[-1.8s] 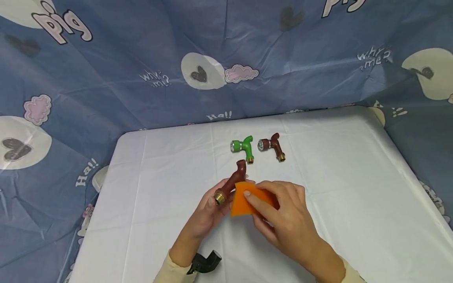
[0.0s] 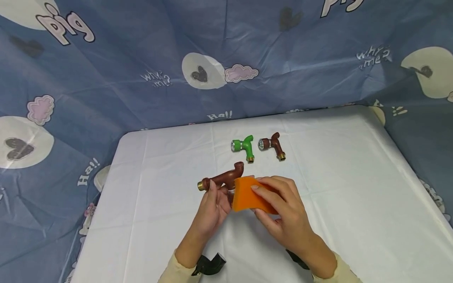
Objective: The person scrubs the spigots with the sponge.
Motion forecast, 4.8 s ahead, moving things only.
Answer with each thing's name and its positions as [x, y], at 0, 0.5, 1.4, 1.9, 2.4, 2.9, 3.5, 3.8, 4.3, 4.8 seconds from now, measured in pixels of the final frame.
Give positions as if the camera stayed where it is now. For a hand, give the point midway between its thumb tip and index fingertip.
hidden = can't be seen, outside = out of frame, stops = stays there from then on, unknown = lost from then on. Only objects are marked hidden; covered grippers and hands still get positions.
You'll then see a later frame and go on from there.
brown spigot: [226, 178] [222, 188] [221, 187] [223, 193] [225, 194] [226, 194] [229, 196] [233, 199] [219, 184] [225, 201]
orange sponge: [251, 196] [260, 191] [244, 201] [265, 194] [257, 201] [255, 210] [265, 204] [272, 198] [242, 204] [247, 199]
left hand: [222, 176] [221, 177] [228, 181] [227, 180] [227, 179] [230, 181] [232, 184] [237, 187] [235, 185] [234, 188]
right hand: [247, 199] [255, 194] [240, 204] [256, 189] [250, 194] [249, 193] [264, 197] [266, 201] [240, 210] [243, 202]

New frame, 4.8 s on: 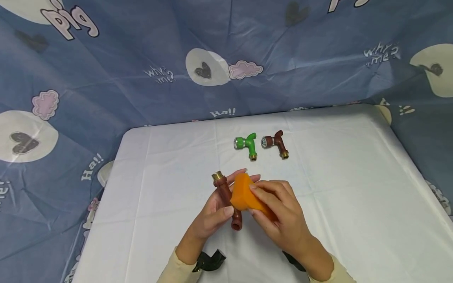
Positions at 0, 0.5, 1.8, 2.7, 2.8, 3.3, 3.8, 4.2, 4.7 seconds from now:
brown spigot: [227, 198] [232, 202] [232, 203] [238, 193] [237, 192] [240, 197] [243, 193] [241, 197] [246, 206]
orange sponge: [249, 197] [270, 181] [255, 202] [264, 207] [261, 210] [261, 213] [274, 210] [264, 212] [266, 207]
left hand: [236, 186] [237, 188] [238, 195] [239, 187] [239, 187] [238, 186] [240, 187] [246, 199] [247, 204]
right hand: [246, 199] [266, 186] [251, 205] [260, 211] [255, 214] [257, 216] [267, 214] [260, 215] [261, 211]

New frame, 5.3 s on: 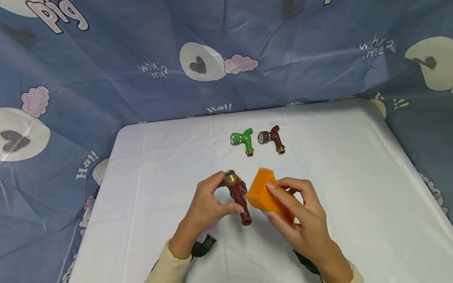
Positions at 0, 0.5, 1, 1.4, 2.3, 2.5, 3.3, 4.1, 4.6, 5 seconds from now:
brown spigot: [239, 198] [234, 194] [235, 192] [240, 191] [242, 200] [243, 200] [243, 193] [212, 150] [206, 139] [209, 138]
orange sponge: [268, 195] [253, 199] [261, 203] [266, 197] [262, 199] [262, 199] [269, 194] [279, 200] [283, 198] [285, 198]
left hand: [236, 196] [237, 197] [235, 189] [238, 187] [241, 192] [240, 192] [237, 186] [205, 146] [199, 135] [201, 135]
right hand: [262, 201] [248, 205] [255, 207] [260, 200] [254, 198] [256, 199] [261, 192] [272, 196] [276, 194] [277, 194]

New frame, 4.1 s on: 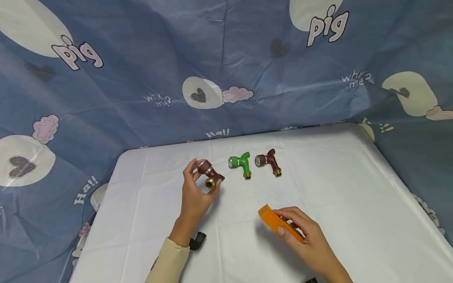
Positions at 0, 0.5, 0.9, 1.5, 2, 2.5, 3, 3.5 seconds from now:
brown spigot: [211, 173] [205, 163] [208, 162] [216, 168] stops
orange sponge: [277, 222] [282, 221] [283, 221] [286, 222] [288, 221] [287, 220] [310, 212] hidden
left hand: [204, 170] [198, 159] [200, 159] [215, 171] [215, 171] [214, 171] [212, 185] unknown
right hand: [271, 219] [275, 216] [276, 217] [278, 218] [280, 218] [279, 219] [305, 214] unknown

